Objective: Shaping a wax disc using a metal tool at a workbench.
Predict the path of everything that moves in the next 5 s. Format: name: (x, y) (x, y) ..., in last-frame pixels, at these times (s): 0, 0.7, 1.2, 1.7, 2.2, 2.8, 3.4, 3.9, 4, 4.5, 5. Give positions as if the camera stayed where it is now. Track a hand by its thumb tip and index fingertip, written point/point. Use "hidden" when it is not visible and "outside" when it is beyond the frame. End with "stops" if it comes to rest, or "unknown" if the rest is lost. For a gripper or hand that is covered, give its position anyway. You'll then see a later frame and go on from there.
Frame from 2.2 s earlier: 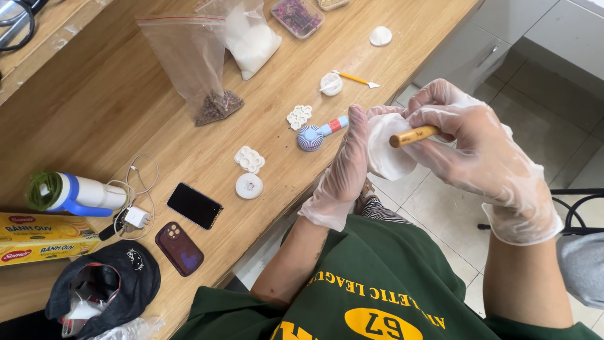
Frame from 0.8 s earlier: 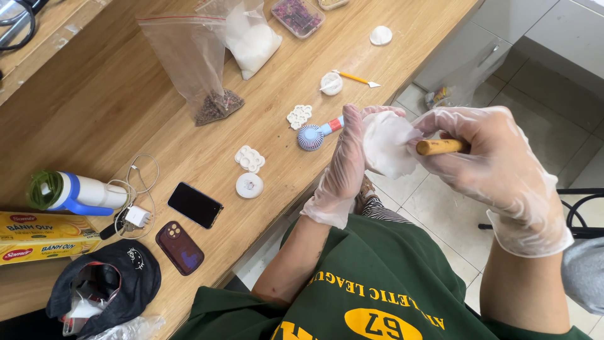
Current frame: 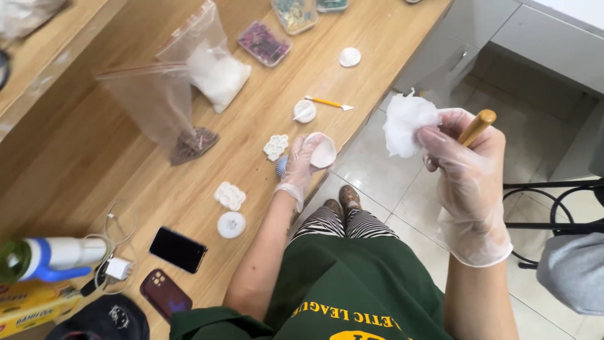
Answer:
wooden-handled metal tool: (476, 128) (472, 86) (420, 37) (395, 5) outside (374, 2) (394, 31) (414, 44) (414, 43) (420, 17) (415, 21)
thin white wax disc: (409, 124) (432, 92) (389, 44) (372, 24) (372, 41) (357, 42) (367, 46) (389, 57) (389, 56) (381, 19) (374, 10)
round white silicone mold: (321, 151) (283, 111) (293, 100) stops
small rolled white wax stick: (301, 113) (301, 113) (301, 113) (301, 113) (301, 113) (301, 113) (301, 113) (313, 145) (313, 145) (350, 12) (359, 4)
left hand: (317, 135)/(318, 133) (283, 104)/(275, 99) (381, 44)/(384, 42) (371, 20)/(369, 29) (366, 35)/(362, 47) (352, 37)/(351, 43) (315, 49)/(321, 48) (310, 150)/(311, 146) (311, 150)/(309, 147) (370, 35)/(369, 32) (371, 25)/(363, 26)
right hand: (426, 131)/(427, 121) (444, 94)/(445, 93) (401, 48)/(400, 45) (377, 28)/(380, 30) (378, 16)/(365, 8) (364, 18)/(355, 18) (379, 48)/(378, 46) (398, 55)/(398, 54) (398, 55)/(398, 55) (394, 27)/(397, 23) (386, 26)/(393, 11)

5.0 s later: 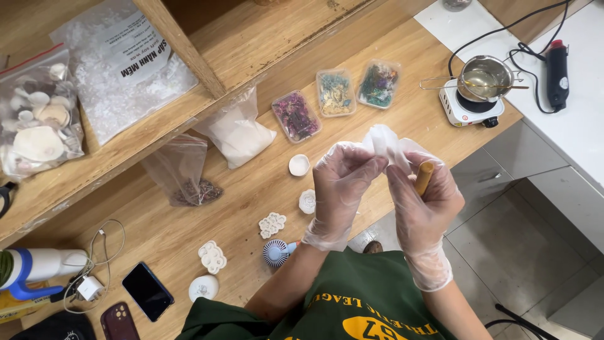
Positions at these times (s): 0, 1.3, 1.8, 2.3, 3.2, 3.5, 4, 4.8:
wooden-handled metal tool: (424, 178) (455, 177) (458, 182) (461, 179) (454, 185) (447, 197) (439, 211) (445, 197)
thin white wax disc: (386, 147) (392, 141) (398, 147) (401, 162) (384, 160) (377, 158) (370, 155) (371, 154)
left hand: (378, 162)/(371, 157) (379, 169)/(385, 152) (387, 166)/(388, 160) (396, 182)/(390, 151) (388, 182)/(388, 169) (386, 178)/(389, 160) (377, 169)/(383, 155) (370, 157)/(370, 128)
right hand: (393, 169)/(405, 157) (404, 161)/(408, 147) (406, 167)/(408, 154) (413, 180)/(401, 170) (406, 181)/(391, 177) (391, 187)/(382, 176) (392, 179)/(387, 169) (392, 166)/(397, 153)

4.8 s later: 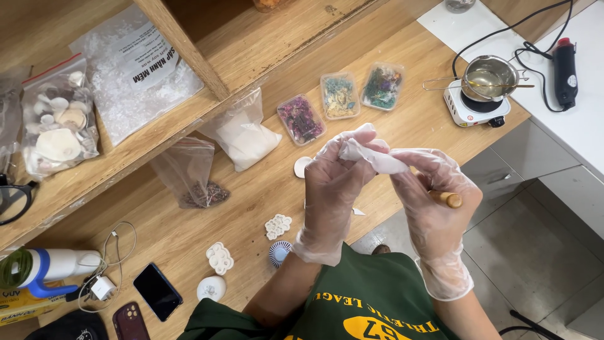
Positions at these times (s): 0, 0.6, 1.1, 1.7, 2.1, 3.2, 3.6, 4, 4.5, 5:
wooden-handled metal tool: (446, 198) (449, 168) (447, 167) (456, 162) (459, 167) (464, 175) (458, 199) (429, 216) (436, 184) (431, 181)
thin white wax disc: (372, 157) (377, 168) (383, 172) (387, 172) (384, 171) (385, 167) (378, 170) (364, 166) (369, 159) (380, 174)
left hand: (371, 160)/(370, 132) (369, 165)/(367, 142) (373, 174)/(379, 152) (377, 179)/(383, 159) (376, 179)/(379, 161) (382, 173)/(385, 154) (384, 181)/(390, 155) (379, 176)/(379, 157) (385, 177)/(382, 161) (389, 196)/(379, 172)
right hand: (393, 169)/(397, 156) (394, 171)/(395, 152) (395, 169)/(393, 156) (399, 169)/(400, 159) (398, 174)/(401, 157) (397, 171)/(401, 155) (393, 176)/(404, 159) (387, 177)/(392, 158) (389, 177)/(383, 161) (398, 184)/(376, 176)

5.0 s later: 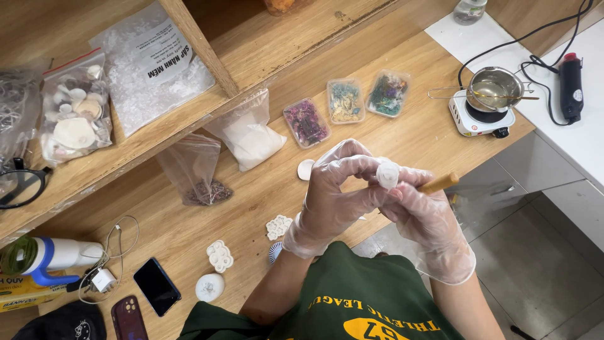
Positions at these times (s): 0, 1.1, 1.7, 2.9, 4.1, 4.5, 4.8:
wooden-handled metal tool: (438, 184) (455, 178) (458, 172) (369, 207) (399, 214) (409, 210) (444, 217)
thin white wax disc: (388, 176) (411, 197) (402, 183) (302, 188) (357, 210) (369, 207) (403, 208)
left hand: (397, 196)/(387, 173) (429, 210)/(430, 178) (401, 181)/(423, 179) (306, 207)/(312, 198) (342, 220)/(345, 212) (353, 218)/(353, 210) (384, 216)/(385, 212)
right hand: (405, 187)/(383, 179) (422, 194)/(400, 187) (417, 184)/(400, 174) (329, 208)/(323, 207) (363, 222)/(354, 204) (368, 221)/(362, 198) (398, 218)/(393, 202)

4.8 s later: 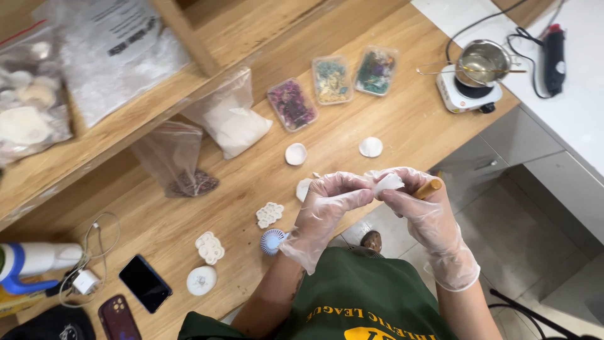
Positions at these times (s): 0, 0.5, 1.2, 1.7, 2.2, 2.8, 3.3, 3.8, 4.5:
wooden-handled metal tool: (428, 190) (488, 188) (500, 140) (520, 91) (500, 89) (538, 74) (543, 78) (485, 91) (549, 58)
thin white wax disc: (387, 184) (444, 178) (456, 130) (413, 93) (433, 76) (445, 68) (445, 65) (455, 52) (514, 45)
long gold spoon: (495, 71) (495, 71) (495, 71) (495, 71) (480, 65) (505, 48) (504, 57) (461, 82) (492, 68)
left hand: (367, 194)/(369, 189) (425, 187)/(427, 173) (454, 137)/(453, 132) (411, 99)/(409, 97) (431, 79)/(427, 80) (446, 71)/(440, 73) (445, 67)/(439, 68) (454, 53)/(448, 56) (511, 44)/(510, 47)
right hand: (382, 194)/(376, 179) (438, 190)/(436, 155) (466, 139)/(459, 132) (495, 89)/(496, 95) (488, 86)/(484, 89) (521, 70)/(515, 77) (525, 74)/(518, 81) (477, 87)/(483, 91) (515, 61)/(510, 57)

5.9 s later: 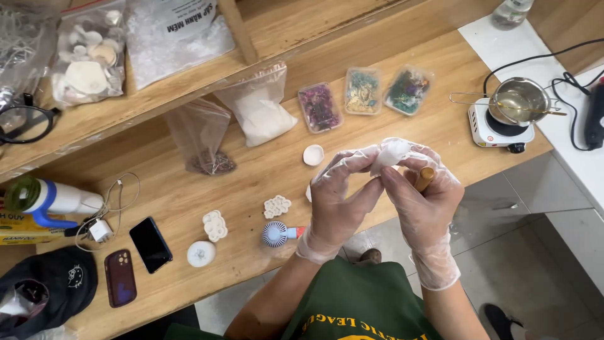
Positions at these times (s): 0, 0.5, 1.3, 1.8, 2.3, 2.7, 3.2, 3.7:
wooden-handled metal tool: (424, 178) (394, 187) (385, 185) (410, 179) (435, 164) (403, 167) (430, 201) (381, 211)
thin white wax disc: (390, 154) (373, 163) (369, 155) (382, 159) (350, 129) (361, 144) (322, 170) (291, 178)
left hand: (384, 180)/(377, 158) (359, 159)/(352, 145) (360, 160)/(354, 139) (376, 171)/(378, 157) (345, 140)/(363, 128) (357, 153)/(371, 139) (325, 173)/(323, 163) (294, 181)/(291, 178)
right hand: (387, 173)/(399, 164) (360, 160)/(371, 149) (350, 155)/(366, 139) (361, 169)/(378, 142) (392, 159)/(395, 146) (374, 173)/(368, 167) (412, 197)/(408, 199) (378, 217)/(381, 214)

